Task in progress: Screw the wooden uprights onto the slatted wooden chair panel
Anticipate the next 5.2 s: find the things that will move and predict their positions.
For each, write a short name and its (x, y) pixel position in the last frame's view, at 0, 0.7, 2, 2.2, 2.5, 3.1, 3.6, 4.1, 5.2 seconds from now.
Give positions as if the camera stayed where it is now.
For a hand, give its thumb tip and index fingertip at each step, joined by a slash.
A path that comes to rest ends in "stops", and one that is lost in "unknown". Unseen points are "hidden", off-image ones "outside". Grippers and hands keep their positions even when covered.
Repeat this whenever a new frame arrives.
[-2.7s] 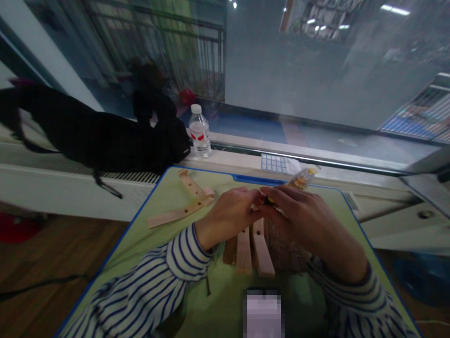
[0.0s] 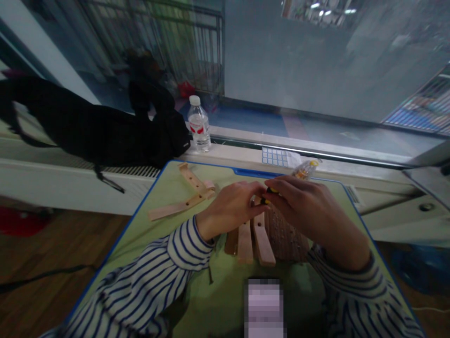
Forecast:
yellow and black screwdriver: (270, 194) (269, 194) (266, 188) (266, 186) (266, 189) (267, 191) (259, 175) (259, 170) (268, 187)
left hand: (267, 206)/(267, 198) (264, 204)/(268, 198) (255, 195)/(261, 189) (251, 198)/(258, 182) (257, 216)/(266, 186) (253, 217)/(266, 190) (254, 216)/(266, 189) (256, 217)/(266, 188) (260, 217)/(266, 192)
right hand: (269, 196)/(265, 192) (270, 195)/(266, 188) (275, 197)/(259, 180) (279, 196)/(261, 178) (285, 202)/(267, 177) (290, 207)/(268, 179) (278, 187)/(258, 164) (272, 186)/(255, 163) (277, 196)/(267, 183)

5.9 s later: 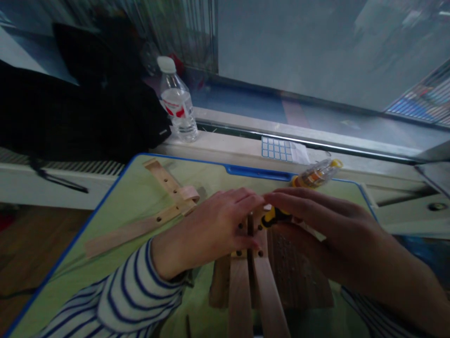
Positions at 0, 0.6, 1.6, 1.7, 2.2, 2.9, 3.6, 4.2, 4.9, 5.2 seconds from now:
yellow and black screwdriver: (276, 216) (273, 217) (279, 223) (280, 221) (285, 217) (289, 220) (289, 221) (287, 222) (285, 223) (282, 221)
left hand: (262, 247)/(269, 207) (262, 247)/(269, 209) (278, 230)/(272, 221) (279, 230)/(271, 225) (274, 229)/(271, 225) (277, 228)/(276, 233) (274, 228)/(270, 226) (276, 231)/(271, 232) (274, 229)/(266, 225) (275, 230)/(267, 231)
right hand: (287, 231)/(262, 200) (282, 233)/(263, 203) (293, 235)/(267, 207) (292, 235)/(268, 209) (282, 232)/(266, 213) (284, 235)/(270, 219) (286, 242)/(271, 204) (286, 240)/(271, 217) (286, 243)/(265, 209) (282, 238)/(267, 213)

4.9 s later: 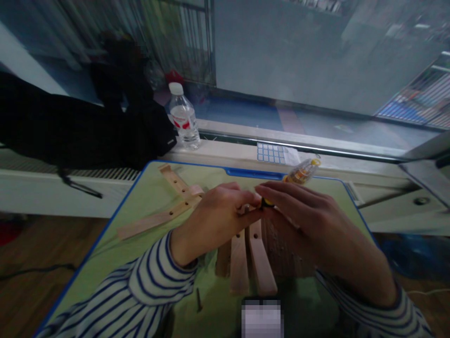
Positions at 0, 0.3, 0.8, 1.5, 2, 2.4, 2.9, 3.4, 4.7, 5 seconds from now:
right hand: (269, 216)/(253, 193) (266, 213)/(255, 197) (267, 210)/(259, 197) (272, 214)/(258, 195) (268, 211)/(262, 197) (269, 214)/(259, 190) (270, 213)/(260, 200) (266, 212)/(262, 202) (266, 209)/(262, 200) (268, 208)/(264, 198)

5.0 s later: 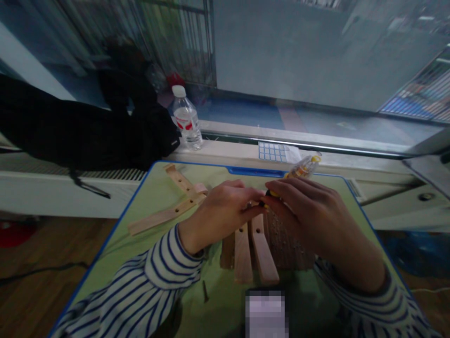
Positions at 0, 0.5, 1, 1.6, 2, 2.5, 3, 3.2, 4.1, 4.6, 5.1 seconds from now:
yellow and black screwdriver: (272, 193) (269, 197) (267, 197) (268, 192) (267, 191) (266, 191) (259, 177) (259, 179) (269, 192) (265, 192) (268, 197)
left hand: (264, 209)/(263, 202) (262, 208)/(260, 205) (263, 208)/(260, 208) (264, 207)/(258, 205) (261, 204)/(261, 198) (257, 225)/(264, 192) (254, 225)/(263, 193) (254, 225)/(263, 192) (254, 223)/(265, 195) stops
right hand: (269, 203)/(265, 193) (274, 205)/(262, 188) (269, 203)/(263, 193) (265, 202)/(261, 193) (274, 202)/(261, 186) (284, 202)/(264, 178) (278, 188)/(248, 174) (282, 188)/(250, 173) (271, 204)/(266, 195) (271, 203)/(260, 180) (273, 214)/(264, 184)

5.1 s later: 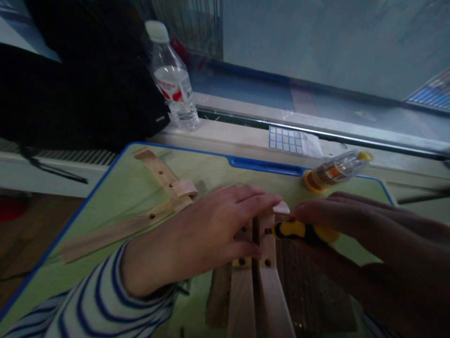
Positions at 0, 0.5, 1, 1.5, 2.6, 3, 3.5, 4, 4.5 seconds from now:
yellow and black screwdriver: (302, 230) (297, 231) (297, 229) (300, 224) (300, 228) (304, 244) (309, 248) (308, 238) (306, 236)
right hand: (313, 269)/(295, 203) (309, 247)/(277, 212) (312, 257)/(283, 212) (301, 241)/(286, 221) (300, 246)/(288, 227) (314, 273)/(278, 220) (302, 275)/(277, 230) (299, 255)/(283, 226) (322, 250)/(286, 216)

